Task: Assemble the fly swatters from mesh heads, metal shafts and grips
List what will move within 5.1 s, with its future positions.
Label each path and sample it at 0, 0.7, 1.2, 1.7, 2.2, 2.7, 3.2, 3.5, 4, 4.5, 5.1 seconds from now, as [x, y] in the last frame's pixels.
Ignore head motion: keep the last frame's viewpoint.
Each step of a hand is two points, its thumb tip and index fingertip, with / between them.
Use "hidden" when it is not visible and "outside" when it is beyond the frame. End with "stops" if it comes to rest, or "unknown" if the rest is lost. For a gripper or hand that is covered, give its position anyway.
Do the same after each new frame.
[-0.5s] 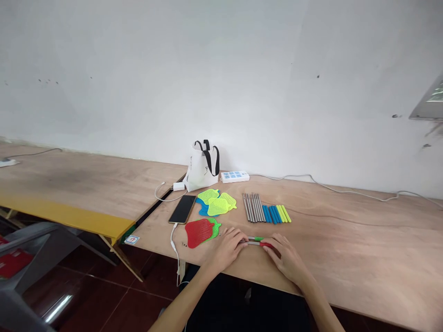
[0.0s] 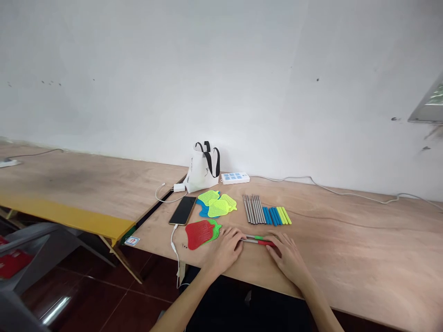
red mesh swatter head: [199, 234] [199, 234] [199, 234] [199, 234] [199, 234] [199, 234] [199, 234] [199, 234] [199, 234] [203, 233] [209, 230]
metal shaft with red grip: [257, 242] [257, 235] [257, 231] [258, 232] [258, 232] [258, 232] [258, 232] [258, 232] [258, 232] [259, 236] [256, 244]
metal shaft with green grip: [253, 237] [255, 231] [256, 228] [256, 228] [256, 228] [256, 228] [256, 228] [256, 228] [256, 228] [263, 232] [261, 232]
left hand: [241, 241]/[245, 242] [231, 239]/[241, 237] [231, 234]/[236, 231] [232, 234]/[237, 226] [232, 234]/[237, 228] [232, 234]/[237, 228] [231, 234]/[235, 228] [232, 234]/[236, 228] [232, 234]/[236, 228] [233, 234]/[243, 230] [213, 239]/[211, 223]
right hand: [269, 246]/[263, 240] [282, 244]/[272, 238] [285, 247]/[271, 233] [285, 246]/[271, 235] [281, 243]/[272, 234] [278, 242]/[275, 237] [276, 242]/[277, 230] [277, 242]/[276, 229] [276, 243]/[276, 233] [271, 244]/[268, 236] [265, 249]/[260, 244]

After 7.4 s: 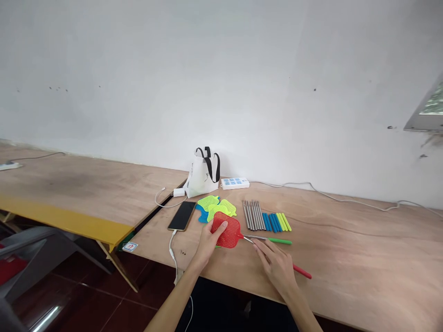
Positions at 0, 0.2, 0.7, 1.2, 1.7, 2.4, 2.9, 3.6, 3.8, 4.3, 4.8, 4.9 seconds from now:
red mesh swatter head: [226, 231] [229, 234] [230, 236] [226, 245] [224, 256] [217, 256] stops
green mesh swatter head: [212, 228] [212, 228] [212, 228] [212, 228] [212, 228] [217, 232] [214, 233] [214, 235] [213, 229] [209, 217] [223, 227] [223, 227]
metal shaft with red grip: [274, 255] [278, 257] [275, 261] [273, 264] [270, 259] [259, 259] stops
metal shaft with green grip: [263, 238] [263, 238] [263, 238] [263, 238] [263, 238] [262, 239] [261, 241] [261, 242] [263, 241] [261, 251] [264, 244] [268, 244]
left hand: [228, 222]/[227, 222] [230, 225]/[229, 228] [233, 229]/[230, 233] [226, 223]/[226, 228] [229, 235]/[229, 236] [216, 229]/[220, 226] [216, 239]/[209, 228] [216, 243]/[206, 228] [212, 230]/[206, 223] [207, 216]/[203, 212] [216, 218]/[213, 214] [215, 219]/[213, 215]
right hand: [259, 248]/[252, 240] [258, 249]/[252, 244] [257, 251]/[250, 247] [253, 253]/[247, 251] [252, 256]/[241, 250] [253, 250]/[251, 240] [262, 247]/[255, 240] [256, 239]/[254, 243] [260, 242]/[255, 243] [254, 249]/[250, 253] [265, 250]/[250, 238] [267, 249]/[252, 235]

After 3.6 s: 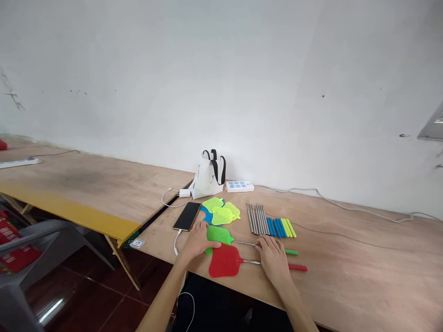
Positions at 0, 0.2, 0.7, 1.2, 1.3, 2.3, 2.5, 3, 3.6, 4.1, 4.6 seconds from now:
green mesh swatter head: [219, 236] [218, 230] [214, 218] [228, 228] [227, 228] [230, 233] [233, 234] stops
metal shaft with green grip: [264, 246] [267, 245] [264, 255] [268, 249] [272, 249] [275, 250] [277, 251] stops
left hand: [219, 245]/[210, 229] [216, 231]/[210, 225] [212, 217]/[208, 213] [220, 220]/[217, 216] [220, 220]/[217, 216] [223, 223]/[219, 216] [227, 226]/[222, 218] [232, 229]/[230, 223] [234, 230]/[232, 227] [232, 229]/[230, 227] [230, 228]/[228, 224]
right hand: [260, 243]/[257, 247] [264, 246]/[259, 247] [258, 253]/[253, 256] [269, 255]/[253, 242] [271, 254]/[256, 239] [275, 257]/[256, 241] [272, 256]/[255, 241] [265, 253]/[251, 244] [258, 249]/[253, 246] stops

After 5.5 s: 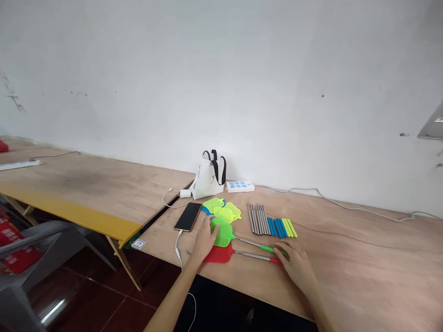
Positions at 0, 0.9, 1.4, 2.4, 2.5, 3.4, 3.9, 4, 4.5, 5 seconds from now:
left hand: [217, 225]/[216, 219] [220, 230]/[222, 226] [224, 232]/[222, 229] stops
right hand: [276, 248]/[273, 246] [288, 257]/[284, 248] stops

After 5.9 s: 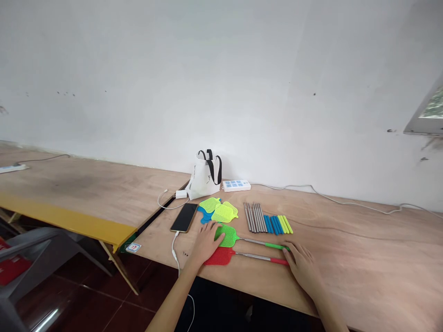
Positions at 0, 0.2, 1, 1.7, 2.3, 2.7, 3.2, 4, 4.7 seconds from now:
green mesh swatter head: [226, 236] [226, 236] [226, 236] [226, 236] [226, 236] [226, 236] [226, 236] [230, 226] [229, 232]
metal shaft with green grip: [264, 243] [264, 243] [264, 243] [264, 243] [264, 243] [264, 243] [265, 246] [271, 246] [267, 258]
left hand: [223, 233]/[222, 229] [223, 234]/[222, 229] [222, 233]/[222, 229] [223, 233]/[222, 229] [223, 234]/[222, 228] [223, 234]/[222, 229] [223, 234]/[223, 229] [225, 224]/[217, 214] [255, 247]/[260, 248]
right hand: [286, 251]/[281, 247] [286, 251]/[281, 246] [286, 251]/[281, 246] [285, 251]/[281, 246] [286, 251]/[281, 246] [285, 251]/[281, 246] [283, 251]/[281, 251] [279, 253]/[277, 252] [265, 257]/[259, 256]

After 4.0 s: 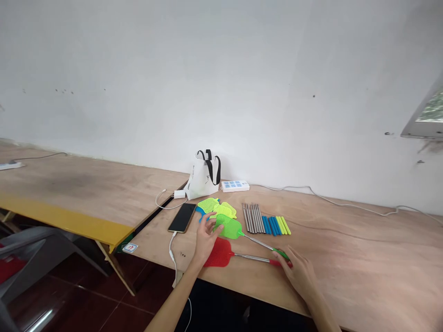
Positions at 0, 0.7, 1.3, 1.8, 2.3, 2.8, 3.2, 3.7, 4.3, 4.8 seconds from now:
green mesh swatter head: [228, 227] [227, 233] [220, 226] [164, 203] [158, 205] [155, 210] [151, 212] [186, 219] [223, 235] [200, 219]
metal shaft with green grip: [269, 247] [265, 259] [262, 256] [251, 235] [249, 237] [247, 235] [245, 238] [259, 243] [257, 257] [253, 248]
left hand: [223, 225]/[215, 215] [253, 249]/[258, 249] [245, 239]/[249, 244] [192, 209]/[195, 212] [183, 209]/[191, 217] [178, 208]/[187, 214] [174, 210]/[183, 222] [211, 222]/[221, 230] [248, 244]/[258, 249] [223, 226]/[230, 234]
right hand: [277, 254]/[275, 253] [262, 258]/[257, 257] [259, 256]/[255, 258] [290, 253]/[286, 251] [288, 254]/[285, 251] [289, 251]/[288, 250] [289, 252]/[288, 255] [276, 251]/[279, 259] [255, 259]/[251, 259] [260, 255]/[259, 258]

